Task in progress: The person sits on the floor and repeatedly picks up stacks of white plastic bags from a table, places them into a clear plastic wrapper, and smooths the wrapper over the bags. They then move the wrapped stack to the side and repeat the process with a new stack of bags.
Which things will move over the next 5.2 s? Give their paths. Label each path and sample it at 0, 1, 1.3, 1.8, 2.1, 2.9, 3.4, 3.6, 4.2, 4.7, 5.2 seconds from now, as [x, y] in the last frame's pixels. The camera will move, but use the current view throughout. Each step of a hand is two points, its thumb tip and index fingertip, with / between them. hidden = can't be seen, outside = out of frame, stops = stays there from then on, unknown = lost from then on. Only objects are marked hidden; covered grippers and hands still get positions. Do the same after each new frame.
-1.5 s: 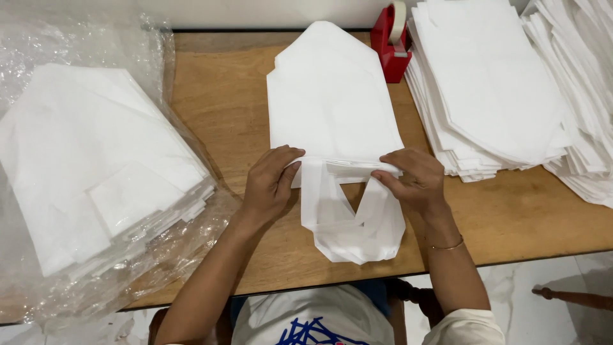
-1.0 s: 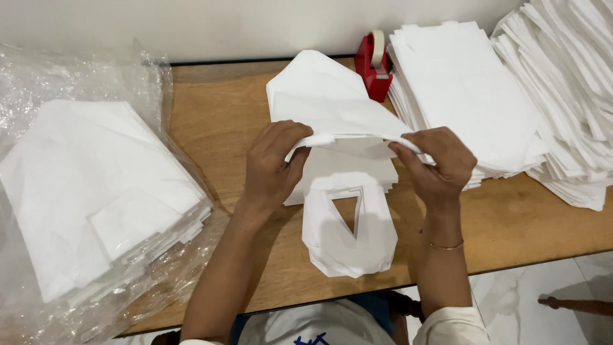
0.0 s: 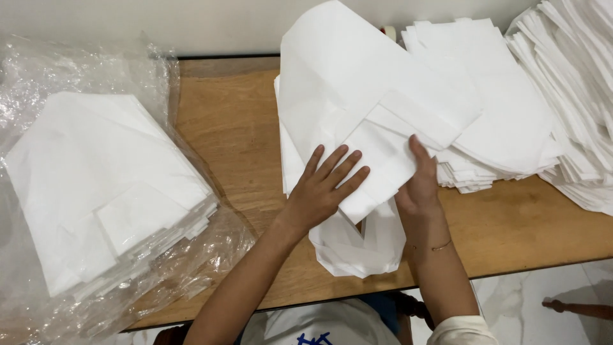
bundle of white tote bags: [369, 105] [315, 125] [305, 128] [328, 161] [342, 161] [275, 184] [238, 212] [245, 226] [246, 301] [157, 229] [166, 233]
left hand: [346, 177]/[372, 168] [345, 175]/[345, 152] [349, 175]/[349, 154] [324, 172]/[317, 143] [302, 152]/[289, 146] [284, 177]/[267, 182] [210, 296]/[189, 258] [150, 285]/[153, 272] [71, 172]/[70, 187] [129, 232]/[128, 229] [134, 271]/[132, 261]
right hand: [410, 140]/[398, 124] [343, 208]/[356, 158] [353, 177]/[348, 165] [402, 169]/[403, 162] [429, 154]/[436, 147] [357, 212]/[334, 181] [302, 242]/[288, 215] [296, 253]/[280, 229] [318, 339]/[289, 284] [176, 258]/[178, 240] [212, 243]/[219, 221]

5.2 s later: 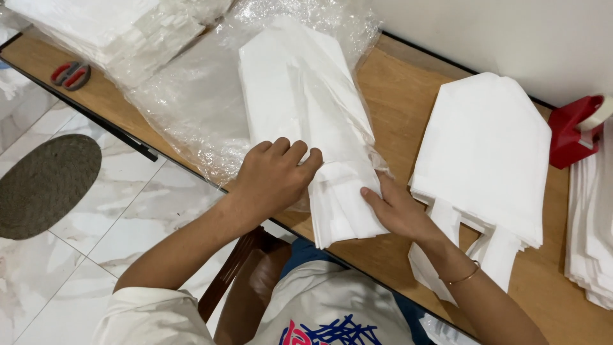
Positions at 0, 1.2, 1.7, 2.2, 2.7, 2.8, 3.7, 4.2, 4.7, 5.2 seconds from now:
bundle of white tote bags: [328, 153] [309, 127] [301, 103] [300, 97] [292, 89] [294, 89] [296, 92] stops
left hand: [307, 164]/[311, 156] [319, 173]/[324, 170] [322, 177]/[331, 170] [243, 180]/[251, 154] [227, 155]/[230, 139] [256, 167]/[259, 154] [279, 179]/[281, 180] [277, 180]/[281, 176] [301, 193]/[302, 181] [299, 185]/[296, 173]
right hand: [362, 181]/[363, 170] [334, 212]/[317, 198] [319, 167]/[322, 152] [303, 197]/[304, 148] [282, 172]/[285, 132] [284, 176]/[287, 140] [290, 175]/[281, 143] [289, 177]/[280, 142] [316, 181]/[315, 169] [313, 194]/[315, 175]

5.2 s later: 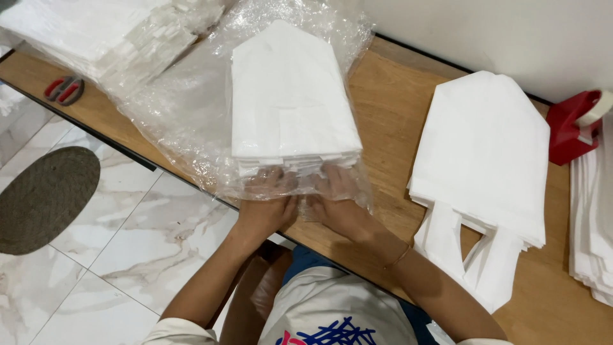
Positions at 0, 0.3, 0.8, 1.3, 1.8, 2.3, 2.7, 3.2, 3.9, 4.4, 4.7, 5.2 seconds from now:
bundle of white tote bags: hidden hidden [501, 147] [503, 160] [529, 146] [582, 159] [585, 160] [538, 157] [506, 162] [496, 168] [496, 154] [483, 143]
left hand: [297, 191]/[293, 179] [355, 250]/[360, 230] [468, 215]/[466, 185] [419, 219]/[448, 197] [455, 180]/[478, 173] [521, 139]/[552, 139] [539, 153]/[545, 128] [549, 160]/[568, 126] [469, 203]/[496, 203] [466, 219]/[494, 206] [487, 210]/[529, 173] [509, 201]/[536, 174]
right hand: [311, 200]/[312, 181] [372, 252]/[353, 237] [514, 213]/[524, 199] [509, 223]/[513, 210] [531, 233]/[550, 206] outside outside [576, 212]/[584, 197] [583, 196]/[571, 182] [564, 204]/[609, 190] [544, 205]/[570, 189] [529, 203]/[548, 188]

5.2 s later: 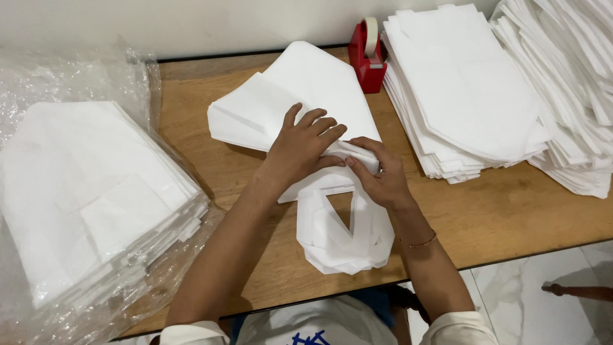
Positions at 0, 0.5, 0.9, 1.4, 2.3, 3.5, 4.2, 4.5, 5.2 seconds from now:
bundle of white tote bags: [287, 129] [320, 139] [318, 144] [290, 158] [246, 188] [116, 269] [133, 252] [103, 272] [54, 270]
clear plastic wrapper holding white bags: [96, 205] [96, 205] [96, 205] [96, 205] [96, 205] [71, 223] [83, 212] [98, 204] [83, 222]
left hand: [341, 164]/[345, 129] [296, 139]/[293, 120] [267, 134]/[265, 124] [253, 144]/[254, 136] [185, 301]/[175, 242] [60, 231]/[72, 229] [105, 261]/[109, 243] [98, 277]/[108, 252] [114, 287]/[118, 266]
right hand: [351, 159]/[354, 139] [379, 145]/[389, 134] [392, 145]/[404, 133] [372, 166]/[373, 151] [317, 206]/[289, 178] [144, 263]/[137, 243] [181, 237]/[185, 225] [202, 325]/[188, 254] [175, 303]/[145, 304]

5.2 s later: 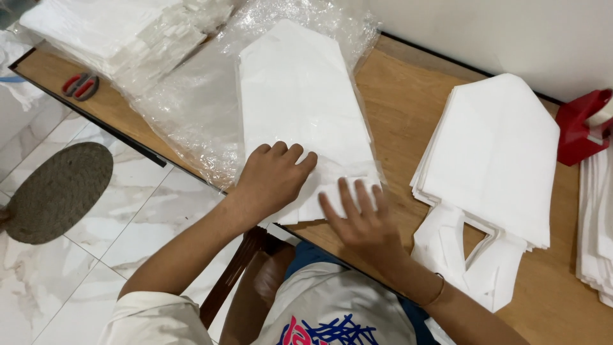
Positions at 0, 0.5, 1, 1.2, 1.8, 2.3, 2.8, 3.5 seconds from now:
bundle of white tote bags: [306, 132] [295, 104] [292, 93] [294, 92] [288, 90] [292, 86] [286, 88] [286, 86]
clear plastic wrapper holding white bags: [303, 115] [298, 113] [296, 109] [297, 107] [292, 105] [296, 102] [288, 105] [288, 103]
left hand: [300, 171]/[309, 159] [308, 170]/[317, 159] [257, 175]/[271, 159] [227, 179]/[236, 163] [231, 182]/[239, 157] [254, 199]/[248, 166] [225, 93]/[228, 96] [223, 70]/[248, 75]
right hand: [336, 210]/[320, 196] [298, 175]/[291, 147] [298, 160]/[292, 137] [294, 165]/[300, 135] [288, 168]/[284, 135] [314, 229]/[299, 194] [341, 87]/[332, 91] [342, 60]/[335, 60]

